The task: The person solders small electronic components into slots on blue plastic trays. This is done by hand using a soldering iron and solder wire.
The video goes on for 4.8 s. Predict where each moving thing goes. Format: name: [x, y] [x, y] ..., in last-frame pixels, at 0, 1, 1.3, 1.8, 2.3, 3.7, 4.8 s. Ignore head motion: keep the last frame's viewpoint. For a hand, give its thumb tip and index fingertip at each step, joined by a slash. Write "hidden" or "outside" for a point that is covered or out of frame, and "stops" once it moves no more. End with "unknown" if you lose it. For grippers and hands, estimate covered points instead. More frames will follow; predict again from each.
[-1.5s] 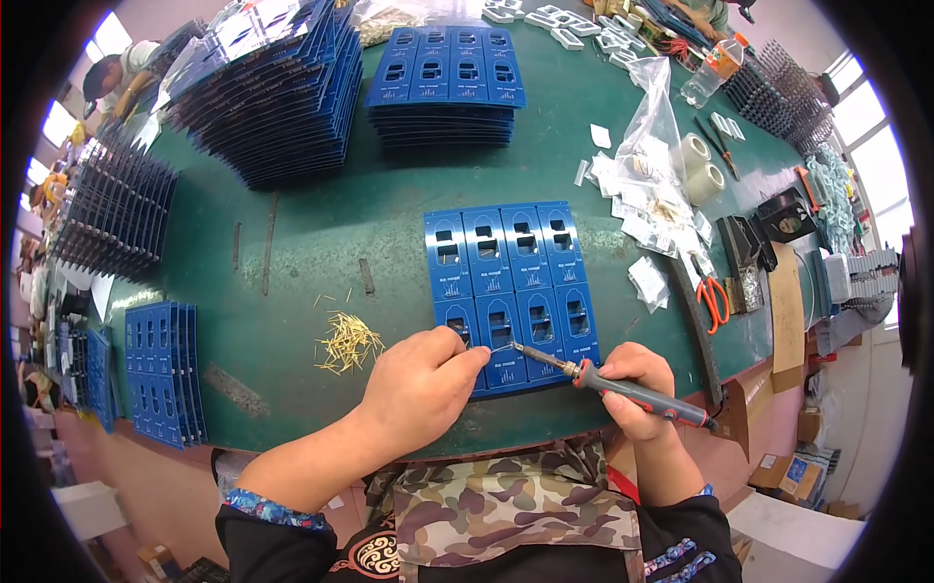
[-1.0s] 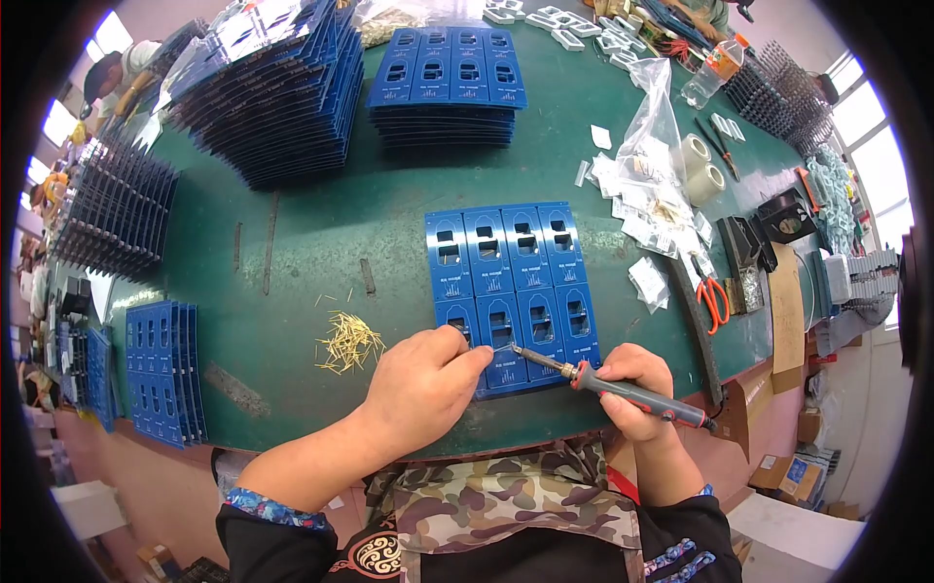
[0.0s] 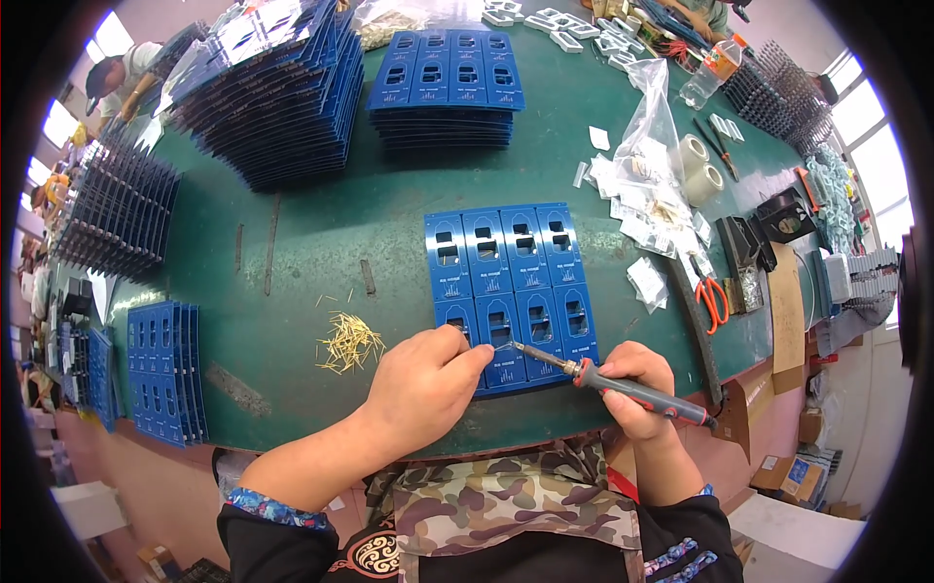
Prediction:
grey and red soldering iron: [620, 385] [575, 389] [573, 378] [584, 365] [584, 366] [591, 366] [591, 383]
thin solder wire: [499, 347] [539, 418] [503, 388] [454, 333] [456, 333] [457, 334] [465, 349]
left hand: [476, 368]/[486, 353] [513, 441]/[524, 422] [468, 407]/[477, 388] [431, 352]/[440, 339] [436, 351]/[442, 338] [436, 353]/[443, 340] [442, 372]/[450, 357]
right hand: [602, 398]/[605, 375] [546, 422]/[560, 383] [546, 407]/[556, 364] [566, 375]/[569, 350] [564, 378]/[565, 353] [570, 383]/[570, 358] [574, 395]/[575, 372]

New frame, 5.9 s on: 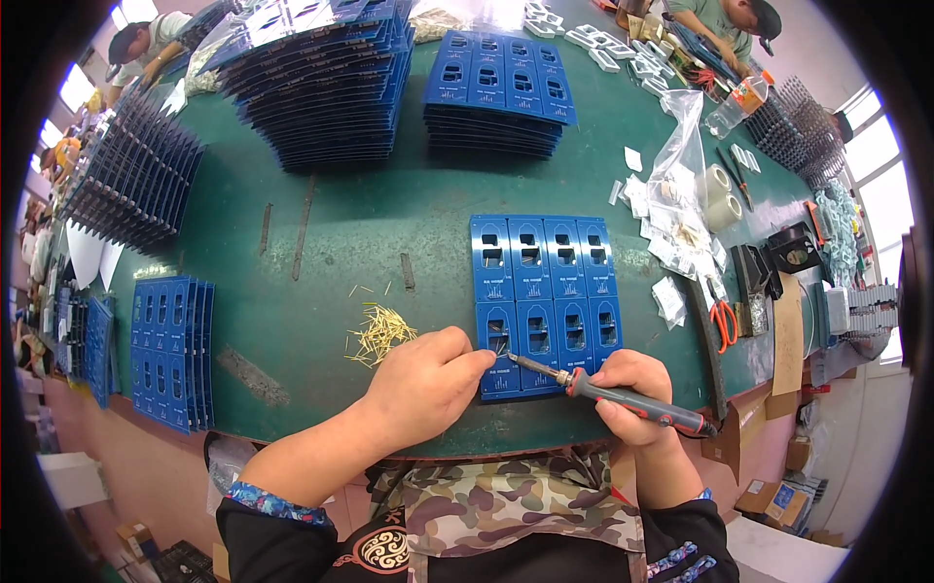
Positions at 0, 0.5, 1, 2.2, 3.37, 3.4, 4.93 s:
grey and red soldering iron: [614, 395] [615, 393] [607, 381] [650, 384] [747, 372] [749, 371] [771, 333]
thin solder wire: [501, 354] [499, 352] [558, 395] hidden [580, 426] [578, 420] [348, 377]
blue eight-slot panel: [546, 302] [546, 302] [546, 302] [529, 324] [542, 332] stops
left hand: [474, 370]/[490, 357] [473, 372]/[488, 357] [540, 413]/[547, 394] [487, 275]/[480, 268] [369, 508]/[367, 504] [359, 507]/[356, 504] unknown
right hand: [598, 407]/[598, 384] [598, 407]/[598, 382] [575, 404]/[594, 355] [635, 389]/[642, 358] [723, 344]/[752, 324] [727, 344]/[753, 323] [752, 310]/[774, 288]

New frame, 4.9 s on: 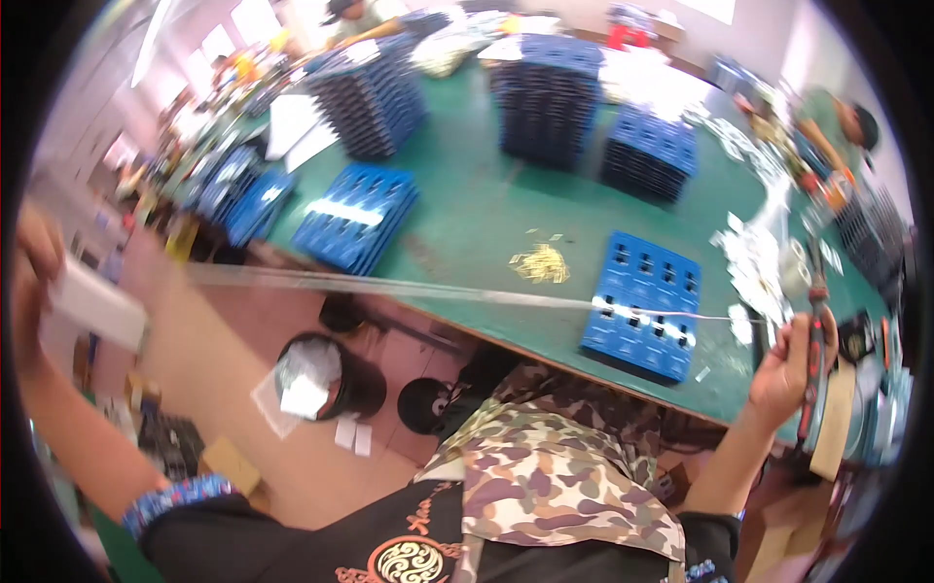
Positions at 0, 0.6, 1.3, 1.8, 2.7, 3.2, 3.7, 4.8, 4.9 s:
grey and red soldering iron: [814, 350] [747, 389] [753, 354] [739, 359] stops
thin solder wire: [482, 296] [706, 387] [672, 287] [677, 298] stops
right hand: [798, 323]/[818, 311] [719, 384]/[751, 371] [748, 358]/[749, 337] [723, 364]/[732, 346] [721, 364]/[729, 344] stops

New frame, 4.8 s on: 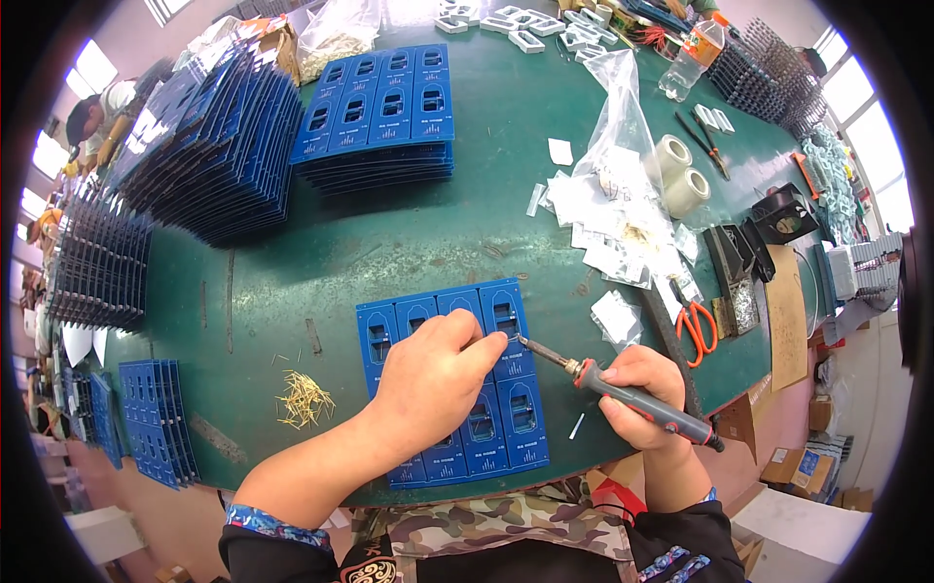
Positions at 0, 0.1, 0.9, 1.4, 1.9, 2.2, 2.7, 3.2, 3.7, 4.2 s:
grey and red soldering iron: [625, 392] [624, 392] [637, 367] [626, 361] [625, 364] stops
thin solder wire: [512, 338] [511, 338] [510, 334] [501, 313] stops
left hand: [483, 358]/[499, 341] [484, 358]/[498, 342] [485, 351]/[493, 335] [473, 327]/[483, 314] [474, 327]/[484, 314] [473, 331]/[485, 317] stops
right hand: [603, 403]/[608, 378] [603, 404]/[606, 379] [610, 389]/[614, 346] [605, 366]/[612, 348] [604, 373]/[609, 352] stops

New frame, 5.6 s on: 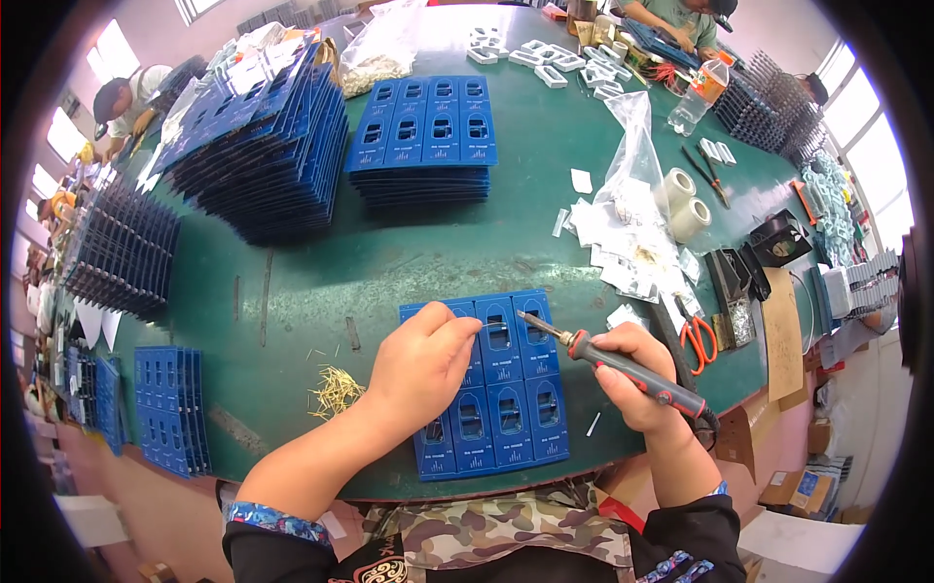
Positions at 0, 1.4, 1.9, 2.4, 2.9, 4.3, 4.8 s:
grey and red soldering iron: [619, 364] [605, 368] [609, 367] [603, 369] [617, 378] [586, 387] [619, 379]
thin solder wire: [490, 324] [494, 328] [495, 328] [495, 330] [503, 343] [496, 329] [496, 328]
left hand: [467, 340]/[474, 327] [471, 343]/[479, 330] [471, 343]/[478, 329] [472, 345]/[479, 332] [478, 358]/[487, 344] [475, 344]/[480, 332] [476, 343]/[481, 331]
right hand: [594, 378]/[596, 350] [586, 379]/[588, 357] [590, 378]/[591, 356] [584, 381]/[585, 359] [599, 389]/[601, 365] [574, 388]/[565, 362] [592, 384]/[582, 362]

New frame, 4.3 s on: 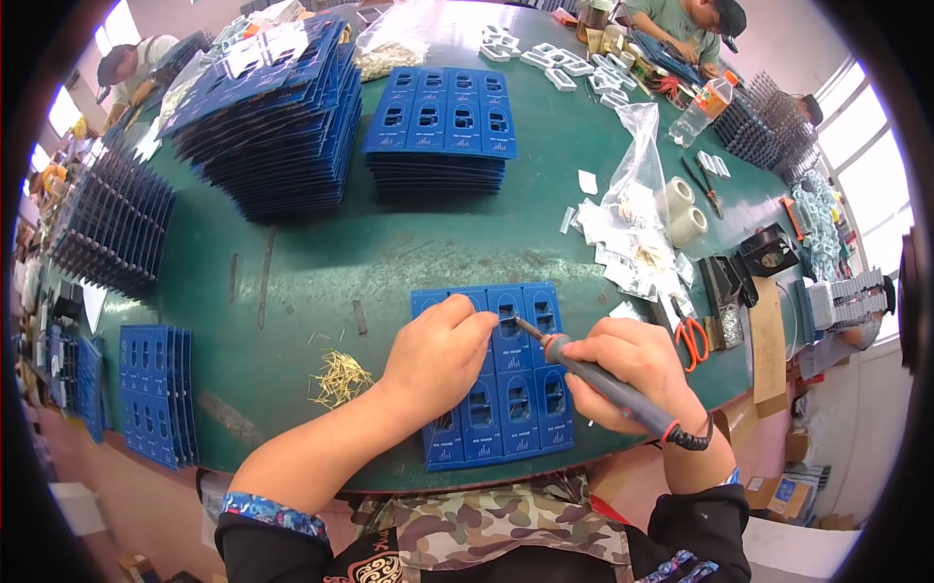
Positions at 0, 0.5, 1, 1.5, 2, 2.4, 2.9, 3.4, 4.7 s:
grey and red soldering iron: [595, 376] [632, 367] [612, 364] [616, 356] [638, 348] [624, 368] [613, 374] stops
thin solder wire: [505, 319] [505, 318] [505, 318] [506, 320] [505, 322] [513, 332] [512, 335] hidden [540, 385]
right hand: [583, 378]/[577, 352] [605, 372]/[598, 350] [587, 362]/[577, 340] [590, 359]/[577, 338] [612, 358]/[614, 331] [611, 379]/[615, 355] [597, 385]/[602, 364] [600, 386]/[604, 364] [591, 396]/[600, 356]

